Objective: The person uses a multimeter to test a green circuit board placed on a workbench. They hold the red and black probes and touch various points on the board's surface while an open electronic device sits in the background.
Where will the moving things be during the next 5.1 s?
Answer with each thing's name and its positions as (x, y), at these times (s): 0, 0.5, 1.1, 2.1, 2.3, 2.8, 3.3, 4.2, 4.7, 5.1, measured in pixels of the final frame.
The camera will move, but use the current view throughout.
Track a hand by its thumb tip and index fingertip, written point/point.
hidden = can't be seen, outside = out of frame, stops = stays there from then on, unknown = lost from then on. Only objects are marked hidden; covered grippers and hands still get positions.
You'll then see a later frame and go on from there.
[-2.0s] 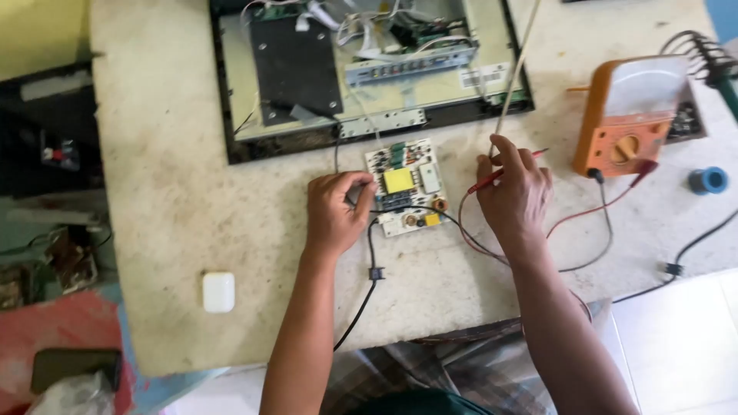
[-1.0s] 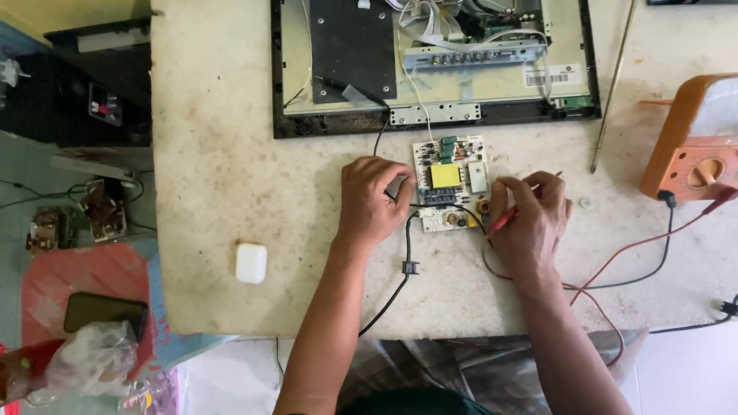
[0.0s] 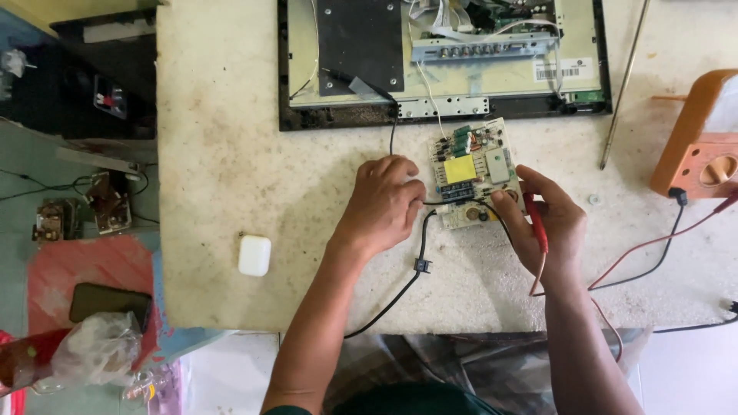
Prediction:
green circuit board: (474, 174) (467, 161) (407, 181) (428, 190) (428, 190) (428, 190) (440, 182) stops
red multimeter probe: (535, 221) (494, 247) (475, 255) (515, 286) (509, 204) (510, 185) (531, 192) (534, 156) (526, 157) (525, 158)
black multimeter probe: (363, 86) (363, 86) (363, 86) (363, 86) (365, 135) (310, 175) (386, 181) (361, 133) (408, 111) (413, 126)
left hand: (416, 206)/(418, 203) (399, 225)/(394, 231) (385, 190)/(378, 167) (400, 234)/(400, 216) (349, 170)/(368, 129) (324, 175)/(325, 169) (412, 184)/(402, 167) (377, 102)/(387, 113) (445, 104)/(443, 101) (443, 124)/(443, 112)
right hand: (495, 195)/(520, 173) (474, 197)/(483, 187) (431, 253)/(458, 226) (493, 275)/(476, 265) (490, 189)/(465, 179) (479, 173)/(478, 165) (503, 178)/(505, 162) (496, 143)/(514, 131) (492, 147)/(504, 138) (491, 146)/(497, 142)

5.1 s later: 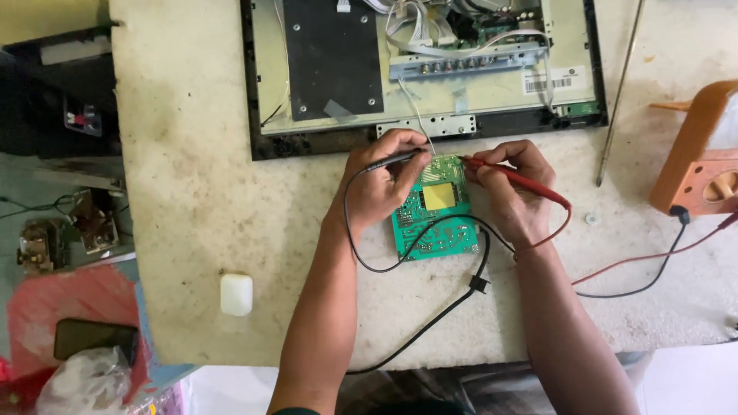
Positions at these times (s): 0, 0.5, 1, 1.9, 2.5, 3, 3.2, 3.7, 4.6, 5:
red multimeter probe: (519, 180) (518, 183) (517, 182) (516, 182) (515, 182) (508, 184) stops
black multimeter probe: (394, 159) (376, 160) (388, 165) (393, 170) (398, 170) (454, 168) (461, 168) (457, 166) (450, 166) (443, 166)
left hand: (428, 154)/(427, 140) (407, 151)/(403, 146) (420, 161)/(424, 153) (424, 167)/(428, 158) (424, 169)/(430, 160) (431, 170)/(435, 160) stops

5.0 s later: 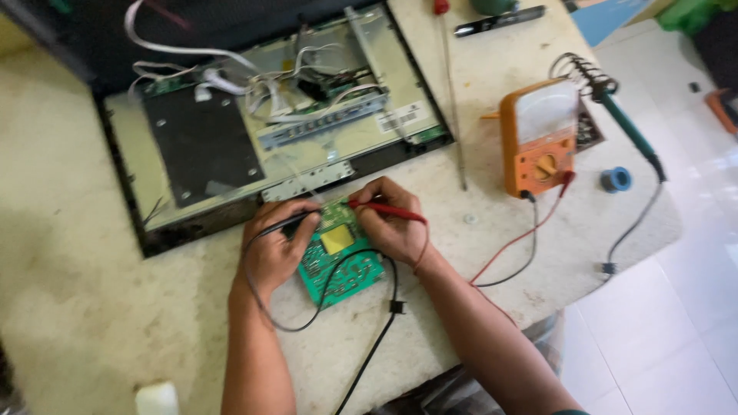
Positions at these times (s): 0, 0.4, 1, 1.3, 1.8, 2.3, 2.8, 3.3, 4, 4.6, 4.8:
black multimeter probe: (285, 222) (278, 221) (265, 226) stops
left hand: (317, 215)/(316, 208) (306, 216)/(306, 205) (293, 221)/(294, 214) stops

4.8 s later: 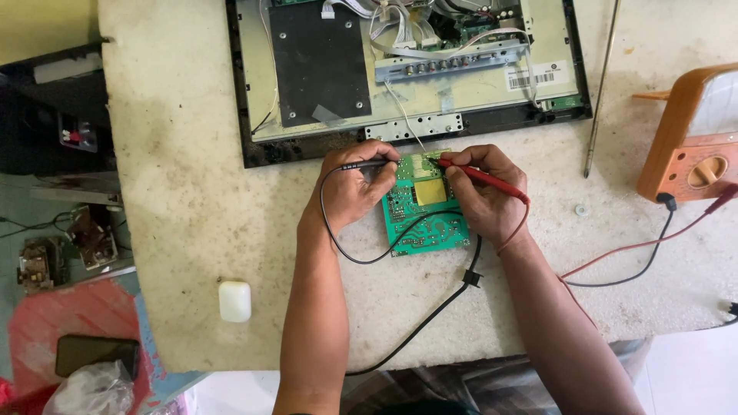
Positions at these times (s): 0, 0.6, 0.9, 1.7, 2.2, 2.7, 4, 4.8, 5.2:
red multimeter probe: (485, 179) (482, 180) (481, 179) (483, 181) (484, 179) (487, 179) (485, 179) (462, 217) (443, 215)
black multimeter probe: (368, 164) (364, 166) (361, 166) (362, 166) (366, 165) (368, 164) (367, 164) (427, 202) (447, 203)
left hand: (393, 167)/(397, 159) (390, 167)/(398, 159) (390, 168)/(398, 159) (391, 167)/(397, 159) (392, 168)/(395, 160) (395, 166)/(398, 158) (395, 166)/(398, 160) (456, 207)/(456, 147) (437, 197)/(415, 183)
right hand: (449, 169)/(454, 162) (448, 170)/(452, 163) (449, 171)/(450, 164) (449, 171)/(452, 163) (448, 170)/(452, 162) (451, 170)/(454, 162) (451, 169)/(456, 162) (476, 235)/(449, 158) (435, 217)/(440, 172)

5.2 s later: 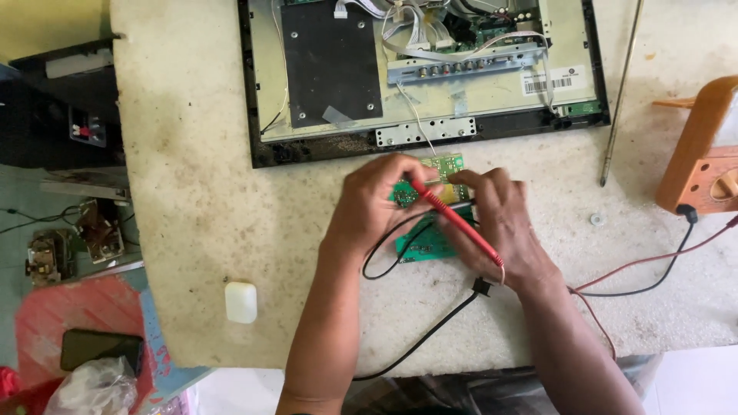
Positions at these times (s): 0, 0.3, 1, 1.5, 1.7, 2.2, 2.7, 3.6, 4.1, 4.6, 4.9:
red multimeter probe: (455, 219) (432, 234) (452, 219) (368, 194) (370, 154) (373, 137) (372, 141) (372, 142) (367, 138) stops
black multimeter probe: (459, 206) (496, 169) (534, 171) (710, 135) (529, 248) (514, 169) (496, 175) (488, 174) stops
left hand: (450, 201)/(427, 186) (419, 169)/(423, 154) (439, 198)/(447, 195) (395, 175)/(405, 158) (387, 150)/(400, 145) (389, 146)/(396, 145) (383, 154)/(390, 148) (397, 147)/(390, 142) stops
right hand: (446, 221)/(453, 175) (496, 172)/(493, 164) (528, 164)/(514, 155) (683, 120)/(691, 111) (481, 263)/(466, 253) (476, 160)/(483, 154) (462, 172)/(468, 162) (452, 170)/(458, 161) stops

